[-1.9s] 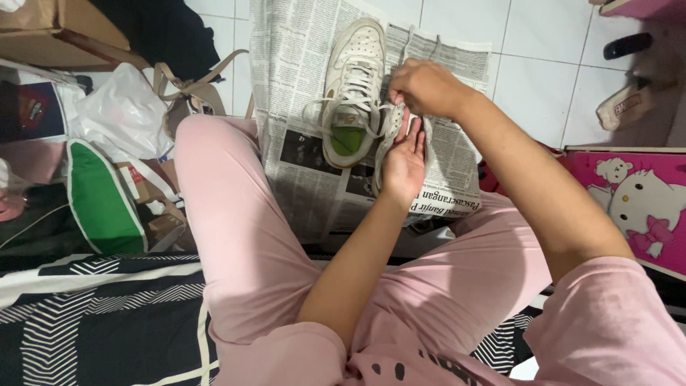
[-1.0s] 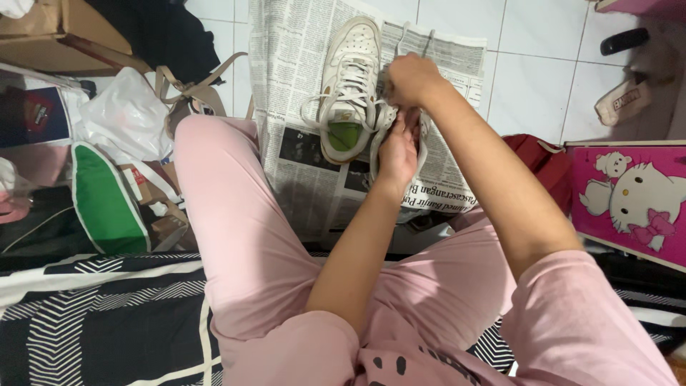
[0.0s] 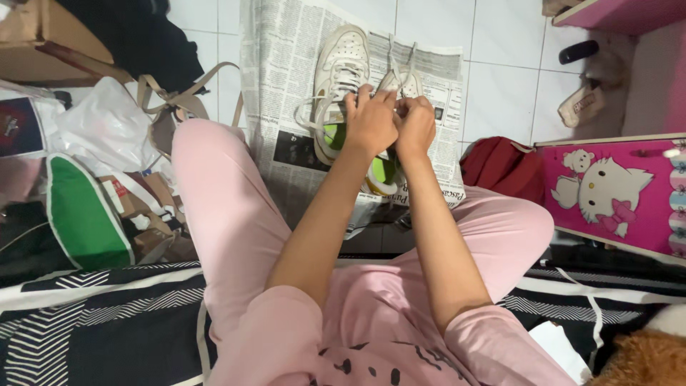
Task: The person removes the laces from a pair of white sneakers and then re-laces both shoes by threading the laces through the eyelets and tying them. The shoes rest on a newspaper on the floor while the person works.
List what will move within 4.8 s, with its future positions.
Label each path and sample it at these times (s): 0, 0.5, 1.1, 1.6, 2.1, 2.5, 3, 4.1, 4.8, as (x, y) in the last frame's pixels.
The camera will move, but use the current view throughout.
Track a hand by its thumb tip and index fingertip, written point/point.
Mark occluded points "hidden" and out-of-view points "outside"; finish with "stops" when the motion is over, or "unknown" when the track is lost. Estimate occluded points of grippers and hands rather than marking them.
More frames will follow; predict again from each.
white shoelace: (399, 90) (393, 89) (389, 87) (392, 167) (425, 226) (497, 253) (418, 237) (400, 181) (412, 211)
left hand: (391, 117)/(393, 94) (393, 120)/(389, 102) (384, 116)/(377, 110) (375, 116)/(375, 107) (377, 115)/(376, 107) (377, 114)/(377, 106) (377, 110)/(377, 102) (375, 108)/(377, 107) (374, 105)/(382, 95)
right hand: (394, 114)/(399, 109) (396, 114)/(398, 111) (393, 118)/(398, 119) (398, 197)/(406, 195) (473, 340)/(476, 336) (524, 378)/(522, 360) (447, 213)/(445, 206) (398, 180)/(405, 178) (416, 224)/(419, 218)

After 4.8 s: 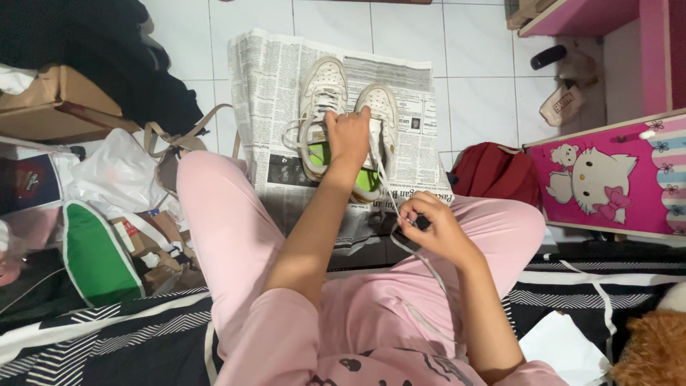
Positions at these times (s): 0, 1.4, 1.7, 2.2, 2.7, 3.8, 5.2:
white shoelace: (399, 214) (418, 221) (386, 220) (349, 258) (351, 154) (354, 138) (347, 134)
left hand: (356, 124)/(363, 114) (367, 162)/(382, 166) (308, 172)/(319, 170) (430, 198)/(446, 225) (370, 172)/(360, 173) (383, 127)/(383, 125) (383, 125)/(381, 126)
right hand: (403, 225)/(406, 220) (474, 291)/(473, 258) (570, 287)/(560, 280) (377, 310)/(409, 305) (408, 207)/(407, 205) (398, 142)/(393, 127) (399, 138)/(393, 122)

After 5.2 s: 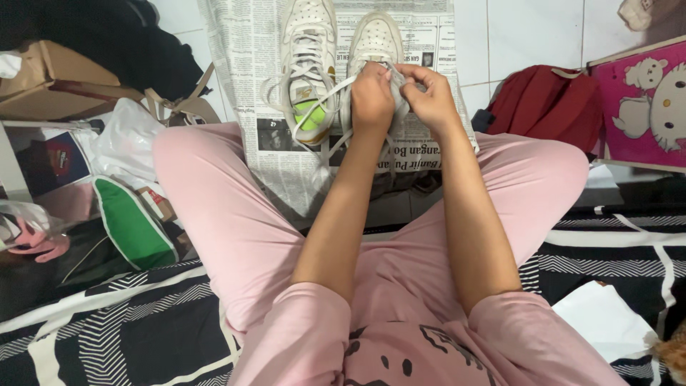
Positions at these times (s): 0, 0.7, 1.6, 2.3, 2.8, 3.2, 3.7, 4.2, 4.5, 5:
white sneaker with green insole: (376, 77) (379, 79) (379, 94) (384, 102) (382, 103) (383, 101) (387, 99) (384, 97) stops
white shoelace: (343, 88) (342, 86) (336, 94) (384, 87) (384, 88) (381, 84) (386, 88) (381, 87) (389, 80) (399, 101)
left hand: (385, 72)/(382, 72) (384, 74)/(378, 71) (382, 87)/(378, 80) (382, 85)/(378, 96) (385, 89)/(378, 96) (374, 88)/(373, 85) (385, 85)/(384, 88) (379, 81)/(378, 77) (384, 79)/(381, 77) (389, 72)/(388, 70)
right hand: (404, 87)/(395, 66) (399, 76)/(397, 69) (399, 79)/(398, 73) (397, 86)/(397, 80) (394, 86)/(395, 80) (393, 88)/(394, 80) (398, 84)/(398, 79) (388, 92)/(399, 78) (392, 84)/(396, 75) (410, 87)/(402, 75)

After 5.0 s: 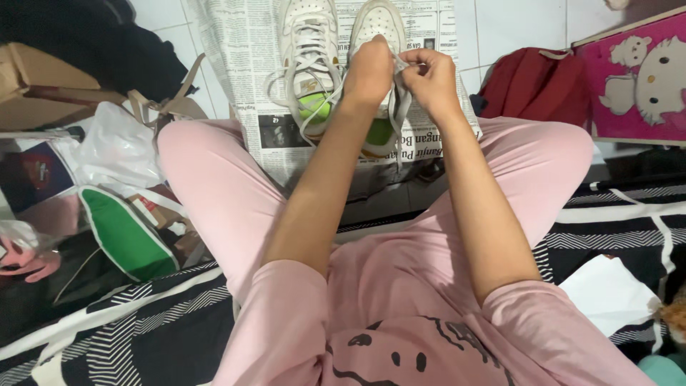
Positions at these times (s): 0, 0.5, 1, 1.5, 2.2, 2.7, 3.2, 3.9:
white sneaker with green insole: (379, 81) (378, 77) (381, 85) (383, 81) (376, 85) (380, 83) (415, 70) (403, 120)
white shoelace: (397, 86) (396, 75) (394, 79) (401, 79) (390, 80) (398, 74) (453, 50) (468, 81)
left hand: (385, 57)/(383, 55) (386, 58)/(384, 54) (381, 61)/(383, 53) (396, 66)/(384, 65) (376, 76)/(374, 69) (398, 79)/(392, 78) (483, 112)/(459, 102) (463, 152)/(456, 150)
right hand: (408, 71)/(399, 58) (405, 66)/(398, 55) (403, 63)/(401, 60) (410, 63)/(409, 58) (391, 89)/(398, 69) (406, 71)/(405, 62) (481, 77)/(482, 59) (498, 113)/(510, 93)

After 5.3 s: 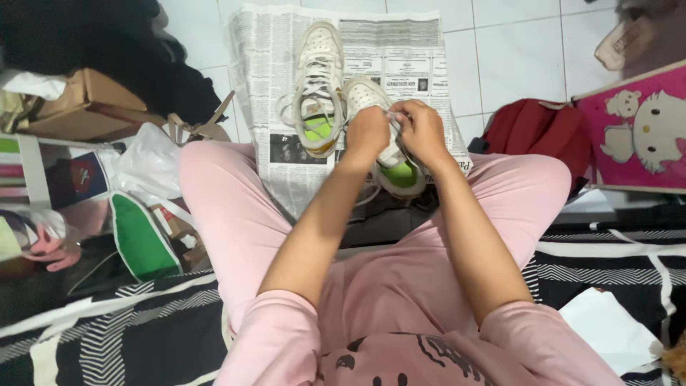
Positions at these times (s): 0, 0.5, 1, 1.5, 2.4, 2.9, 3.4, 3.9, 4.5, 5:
white sneaker with green insole: (386, 137) (384, 142) (384, 141) (384, 142) (387, 141) (387, 140) (387, 142) (401, 138) (432, 119) (396, 125)
white shoelace: (390, 118) (387, 123) (384, 121) (383, 122) (387, 125) (385, 124) (392, 129) (403, 112) (415, 114) (388, 149)
left hand: (386, 122)/(384, 124) (382, 123)/(385, 131) (382, 122)/(385, 127) (378, 125)/(383, 134) (382, 121)/(384, 131) (382, 124)/(389, 127) (383, 127)/(385, 133) (380, 111)/(381, 100) (397, 158)/(408, 88) (392, 162)/(370, 126)
right hand: (400, 118)/(395, 110) (398, 116)/(393, 111) (394, 114)/(391, 111) (386, 122)/(385, 116) (391, 120)/(389, 116) (389, 120)/(388, 117) (396, 137)/(392, 118) (416, 110)/(412, 105) (432, 92)/(417, 89) (384, 119)/(384, 115)

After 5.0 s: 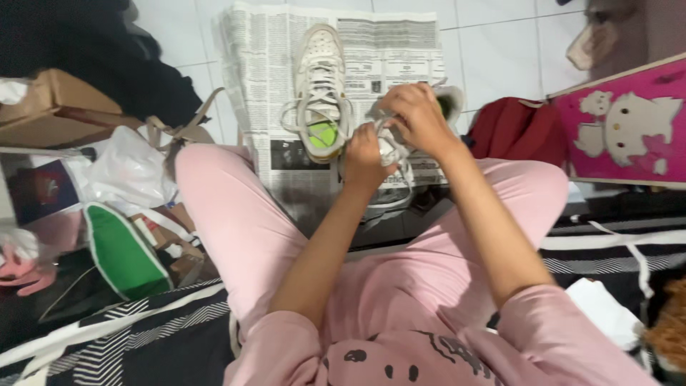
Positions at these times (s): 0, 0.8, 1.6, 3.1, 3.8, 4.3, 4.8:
white shoelace: (397, 155) (400, 163) (392, 143) (391, 148) (390, 149) (397, 155) (391, 140)
left hand: (398, 168)/(377, 131) (385, 124)/(382, 125) (386, 127)/(378, 129) (382, 165)/(387, 142) (387, 149)/(382, 144) (382, 141)/(381, 142) (385, 139)/(378, 139)
right hand: (395, 126)/(395, 122) (405, 142)/(410, 142) (400, 141)/(403, 141) (399, 143)/(400, 143) (394, 145)/(395, 144) (403, 144)/(407, 143) (400, 144)/(403, 144)

